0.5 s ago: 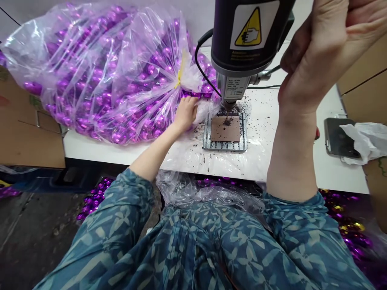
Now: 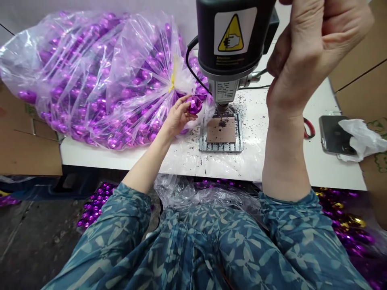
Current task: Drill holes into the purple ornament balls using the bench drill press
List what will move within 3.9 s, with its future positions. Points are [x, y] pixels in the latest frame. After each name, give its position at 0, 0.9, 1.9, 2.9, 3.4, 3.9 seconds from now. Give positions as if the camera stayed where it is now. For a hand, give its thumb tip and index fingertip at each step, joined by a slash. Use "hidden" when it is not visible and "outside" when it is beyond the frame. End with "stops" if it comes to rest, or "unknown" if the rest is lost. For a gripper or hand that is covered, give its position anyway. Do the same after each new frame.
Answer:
drill press feed lever: [262, 72] [263, 74] [263, 76] [259, 86] [261, 77] [260, 76]
purple ornament ball: [195, 105] [211, 121] [221, 126] [221, 127] [217, 130] [223, 183]
left hand: [191, 102]/[194, 97] [209, 120]/[211, 111] [224, 134]/[219, 121] [224, 133]/[220, 120] [223, 135]/[215, 124] [222, 194]/[228, 188]
right hand: outside/[281, 7] outside/[298, 40] outside/[285, 49] [275, 96]/[258, 83] outside/[289, 41] outside/[281, 44]

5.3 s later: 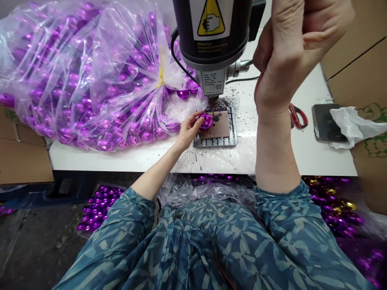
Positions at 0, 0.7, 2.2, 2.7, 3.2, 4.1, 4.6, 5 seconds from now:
drill press feed lever: [250, 63] [251, 63] [246, 77] [248, 67] [250, 58] [249, 57] [249, 59] [251, 61]
purple ornament ball: [206, 121] [214, 122] [214, 121] [229, 184] hidden hidden hidden hidden
purple ornament ball: hidden hidden hidden hidden [181, 92] [185, 93] [198, 119] [202, 119]
left hand: [203, 118]/[204, 112] [220, 127]/[214, 113] [219, 127]/[211, 116] [225, 190]/[234, 189] [186, 121]/[194, 120] [182, 86]/[185, 87] [196, 119]/[197, 113] [201, 119]/[200, 110]
right hand: outside/[275, 25] outside/[277, 40] [260, 87]/[246, 81] unknown

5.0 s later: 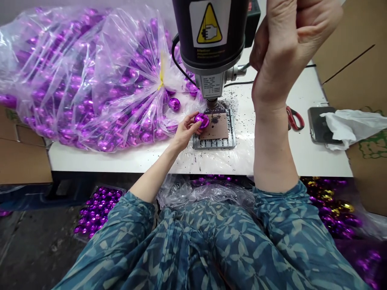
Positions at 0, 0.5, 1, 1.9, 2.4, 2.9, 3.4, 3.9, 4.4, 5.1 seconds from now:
drill press feed lever: [247, 66] [248, 67] [246, 69] [244, 78] [244, 74] [244, 70] [244, 65] [244, 67] [247, 68] [244, 71]
purple ornament ball: [201, 121] [210, 121] [213, 122] [213, 122] [209, 134] hidden hidden hidden hidden hidden
purple ornament ball: [174, 105] [174, 105] [174, 105] [174, 105] [174, 105] [174, 105] [173, 100] [200, 124] [210, 120] [212, 121]
left hand: [201, 121]/[199, 112] [214, 126]/[210, 114] [217, 129]/[211, 115] [219, 128]/[209, 119] [216, 142]/[206, 131] [212, 163]/[215, 159] [184, 104]/[179, 97] [202, 124]/[195, 118] [212, 126]/[204, 115] [218, 130]/[210, 117]
right hand: outside/[279, 29] outside/[286, 37] [279, 1]/[251, 40] [257, 88]/[248, 79] unknown

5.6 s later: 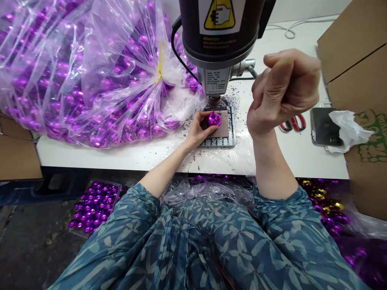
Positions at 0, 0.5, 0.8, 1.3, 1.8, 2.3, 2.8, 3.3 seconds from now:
drill press feed lever: [253, 72] [253, 74] [256, 60] [256, 60] [257, 55] [256, 58] [258, 61] [259, 62]
purple ornament ball: [214, 120] [214, 120] [218, 157] hidden hidden hidden hidden hidden
purple ornament ball: hidden hidden hidden hidden [196, 84] [187, 106] [203, 115] [210, 117]
left hand: [218, 128]/[210, 115] [218, 127]/[210, 114] [222, 163]/[219, 154] [195, 126]/[199, 120] [201, 90]/[200, 81] [185, 102]/[186, 94] [206, 118]/[203, 108] [213, 126]/[208, 110]
right hand: [289, 60]/[259, 58] [287, 57]/[263, 58] outside/[308, 14] outside unknown

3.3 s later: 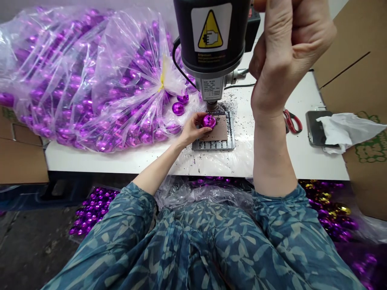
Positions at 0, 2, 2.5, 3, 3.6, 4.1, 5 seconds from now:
drill press feed lever: [246, 72] hidden hidden [245, 66] [247, 68] [247, 68] [242, 81]
purple ornament ball: [209, 122] [213, 149] hidden hidden hidden hidden hidden
purple ornament ball: [178, 109] [178, 109] [178, 109] [178, 102] [204, 121] [213, 124] [212, 124]
left hand: [212, 130]/[207, 115] [219, 159]/[214, 145] [206, 152]/[212, 150] [178, 92]/[180, 94] [207, 125]/[201, 115] [217, 133]/[210, 117] [218, 132]/[210, 118]

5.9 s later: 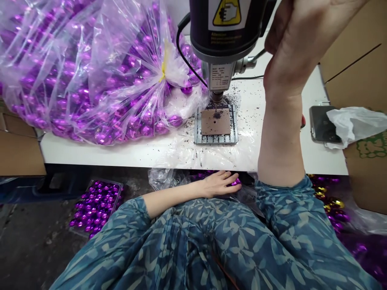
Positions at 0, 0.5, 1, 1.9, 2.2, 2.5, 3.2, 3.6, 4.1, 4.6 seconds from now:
drill press feed lever: [259, 58] [261, 52] [262, 51] [261, 55] [261, 59] [258, 63] [255, 71] [259, 55] [260, 54] [263, 51]
purple ornament ball: hidden [188, 87] [197, 97] [215, 118] [217, 117] [216, 117] [216, 117] [224, 149] hidden hidden
left hand: [232, 192]/[241, 191] [190, 97]/[189, 89] unknown

